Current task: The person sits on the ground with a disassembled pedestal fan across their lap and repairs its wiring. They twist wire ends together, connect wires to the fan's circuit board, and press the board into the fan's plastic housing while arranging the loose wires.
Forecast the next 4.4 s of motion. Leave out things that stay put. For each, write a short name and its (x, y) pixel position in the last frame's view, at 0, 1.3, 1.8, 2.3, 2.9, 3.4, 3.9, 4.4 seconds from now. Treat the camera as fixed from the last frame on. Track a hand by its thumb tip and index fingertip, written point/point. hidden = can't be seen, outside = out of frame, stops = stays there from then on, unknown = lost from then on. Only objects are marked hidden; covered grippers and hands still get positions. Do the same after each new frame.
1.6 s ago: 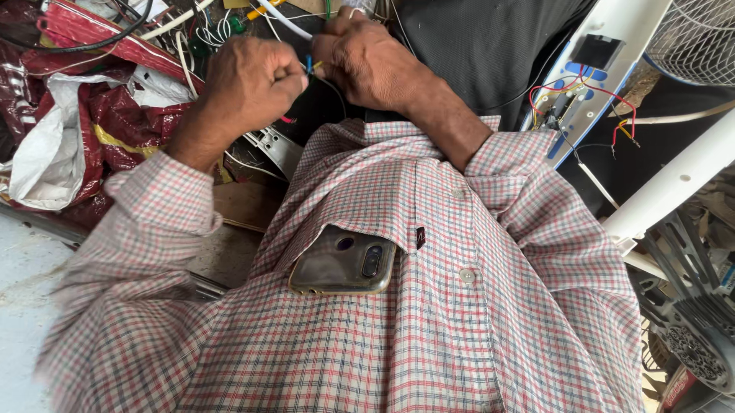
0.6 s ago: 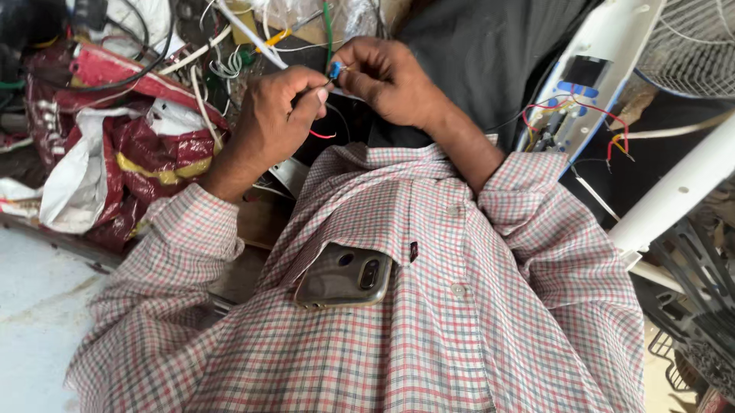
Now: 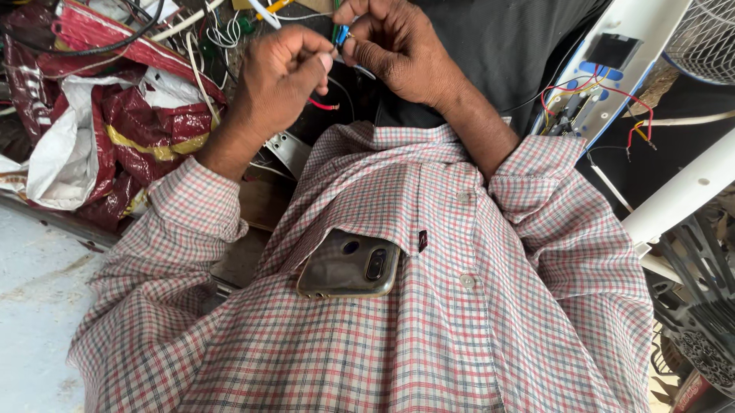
black capacitor with red lead: (315, 98) (438, 107) (424, 105) (412, 104) (422, 103) (411, 103) (388, 97) (386, 89)
white cable with yellow wire tip: (264, 14) outside stops
small blue wire sleeve: (341, 36) (466, 84) (453, 77) hidden hidden hidden hidden hidden
left hand: (328, 57)/(330, 53) (446, 90)/(444, 80) unknown
right hand: (347, 50)/(340, 25) (468, 85)/(464, 81) (467, 81)/(457, 82) (461, 79)/(455, 88) (458, 77)/(461, 69) (454, 77)/(458, 72) (416, 78)/(411, 75) (410, 68)/(407, 63)

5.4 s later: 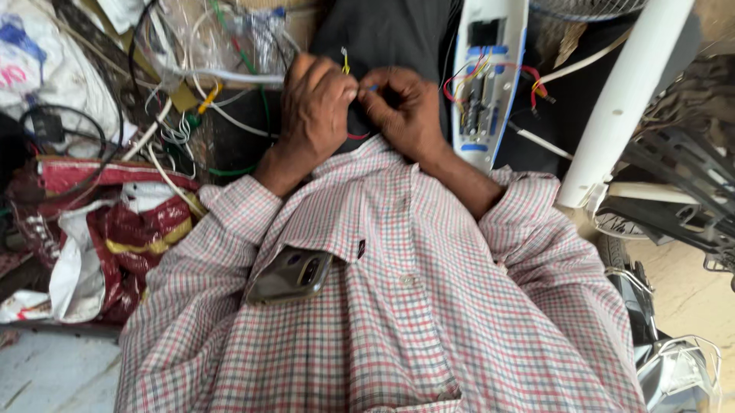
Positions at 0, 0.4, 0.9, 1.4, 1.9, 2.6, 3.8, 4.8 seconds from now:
black capacitor with red lead: (350, 124) (347, 124) (348, 126) (343, 126) (340, 124) (336, 123) (318, 120) (304, 138)
white cable with yellow wire tip: (243, 78) (243, 78) (243, 78) (243, 78) (243, 78) (243, 78) (243, 78) (228, 85)
small blue wire sleeve: (372, 88) (372, 87) (373, 85) (372, 84) (357, 72) hidden (332, 82) (312, 105)
left hand: (350, 89)/(345, 89) (354, 86)/(346, 83) (356, 87)/(347, 90) (348, 91)/(342, 90) (346, 80)/(337, 80) (346, 79)/(340, 74) (326, 78)/(300, 52) (308, 103)/(305, 97)
right hand: (364, 94)/(365, 90) (363, 91)/(364, 86) (361, 93)/(364, 85) (361, 91)/(362, 83) (350, 84)/(357, 62) (354, 82)/(359, 75) (339, 79)/(335, 73) (320, 94)/(315, 81)

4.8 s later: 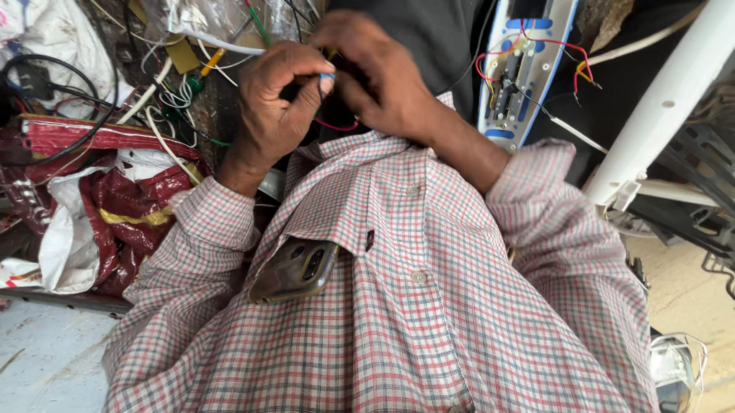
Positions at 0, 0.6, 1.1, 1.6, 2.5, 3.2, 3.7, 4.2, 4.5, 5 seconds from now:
black capacitor with red lead: (316, 112) (277, 116) (352, 98) (378, 90) (442, 103) hidden hidden hidden hidden hidden
white cable with yellow wire tip: (235, 47) (275, 61) (244, 48) stops
small blue wire sleeve: (327, 76) (268, 84) (392, 58) (444, 81) hidden hidden hidden hidden hidden hidden
left hand: (323, 73)/(320, 66) (270, 77)/(265, 72) (372, 94)/(368, 75) (410, 69)/(402, 67) (475, 93)/(474, 88) (550, 77)/(559, 68) (549, 77)/(555, 71) (551, 83)/(548, 71) (541, 74)/(551, 72) (535, 76)/(551, 72)
right hand: (337, 64)/(333, 49) (323, 75)/(307, 36) (386, 70)/(392, 69) (437, 97)/(432, 73) (547, 124)/(542, 136) (551, 91)/(565, 86) (557, 90)/(548, 100) (578, 91)/(590, 75) (536, 100)/(542, 87) (541, 96)/(540, 108)

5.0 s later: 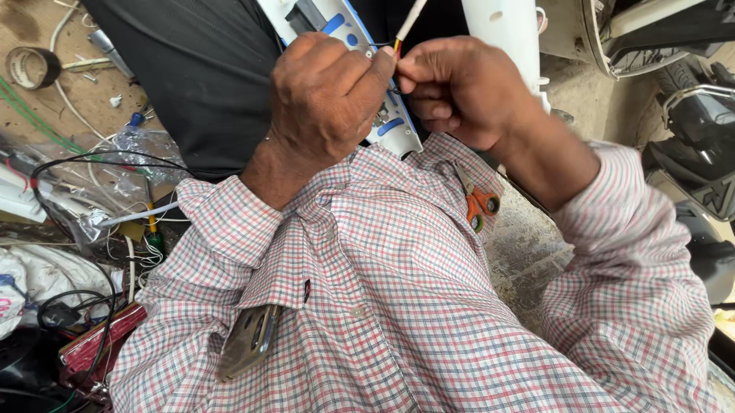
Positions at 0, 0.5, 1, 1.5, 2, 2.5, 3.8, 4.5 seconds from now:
black capacitor with red lead: hidden hidden (322, 118) (340, 116) (361, 110) hidden hidden hidden
cream fan cable with colored wires: (410, 19) (410, 21) (413, 19) outside outside hidden (415, 0) outside
left hand: (376, 62)/(387, 49) (386, 109)/(377, 75) (321, 61)/(318, 57) (331, 56)/(335, 47) (371, 28)/(373, 28) (393, 31)/(395, 25) (398, 28)/(395, 22) (391, 27)/(391, 20)
right hand: (403, 68)/(415, 75) (399, 74)/(402, 84) (398, 82)/(415, 90) (371, 51)/(392, 39) (399, 39)/(406, 34) (409, 29)/(426, 27) (410, 42)/(415, 26) (413, 21)/(421, 62)

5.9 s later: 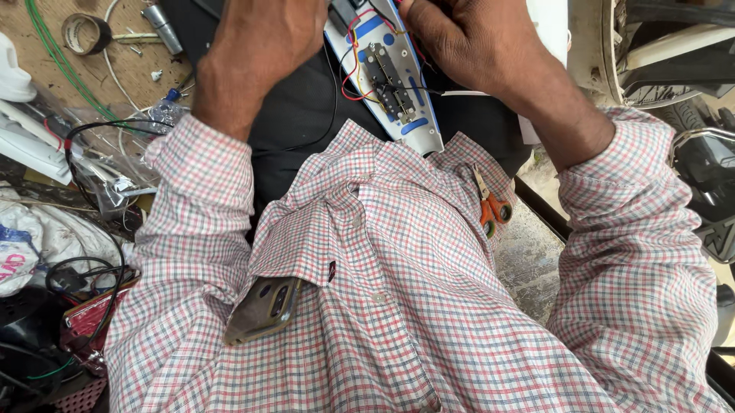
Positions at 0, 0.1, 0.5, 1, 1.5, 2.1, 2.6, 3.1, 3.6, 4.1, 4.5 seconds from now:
bundled white power cord: hidden hidden hidden hidden (571, 43) (571, 43) (568, 45) (567, 47) (565, 48) (657, 143) (516, 143)
right hand: (406, 2)/(414, 22) (418, 10)/(426, 23) (425, 65)/(438, 56) (428, 60)/(441, 71) (424, 60)/(436, 72) (364, 146)/(333, 130) (587, 93)/(584, 74) (535, 105)/(529, 63) (562, 46)/(560, 42) (659, 93)/(663, 96) (606, 64)/(554, 53)

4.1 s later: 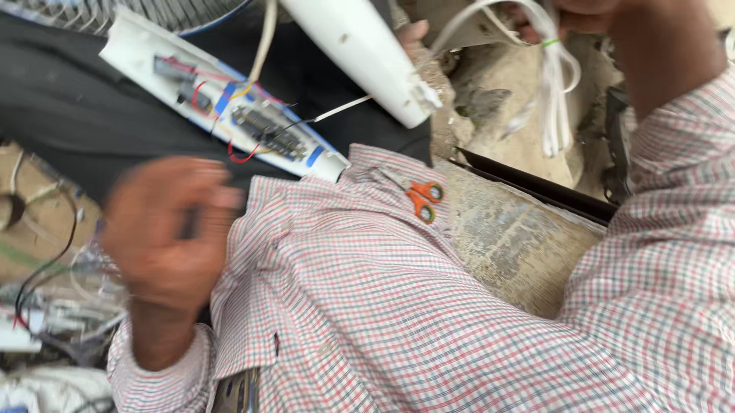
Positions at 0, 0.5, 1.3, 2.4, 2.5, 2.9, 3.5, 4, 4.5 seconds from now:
bundled white power cord: (551, 63) (384, 133) (335, 154) (349, 150) (355, 144) (357, 157) (353, 149) (347, 125) (344, 122)
left hand: (223, 190)/(209, 174) (398, 214)/(372, 128) (324, 198)/(323, 172) (317, 134)/(315, 113) (348, 143)/(345, 97) (354, 138)/(370, 123) (350, 132)/(347, 115) (267, 192)/(280, 199) (246, 161)/(262, 173)
right hand: (530, 20)/(537, 19) (421, 34)/(388, 41) (350, 161)/(349, 145) (375, 147)/(359, 124) (375, 148)/(354, 126) (372, 158)/(356, 143) (374, 148)/(363, 131) (390, 98)/(374, 95) (399, 126)/(365, 88)

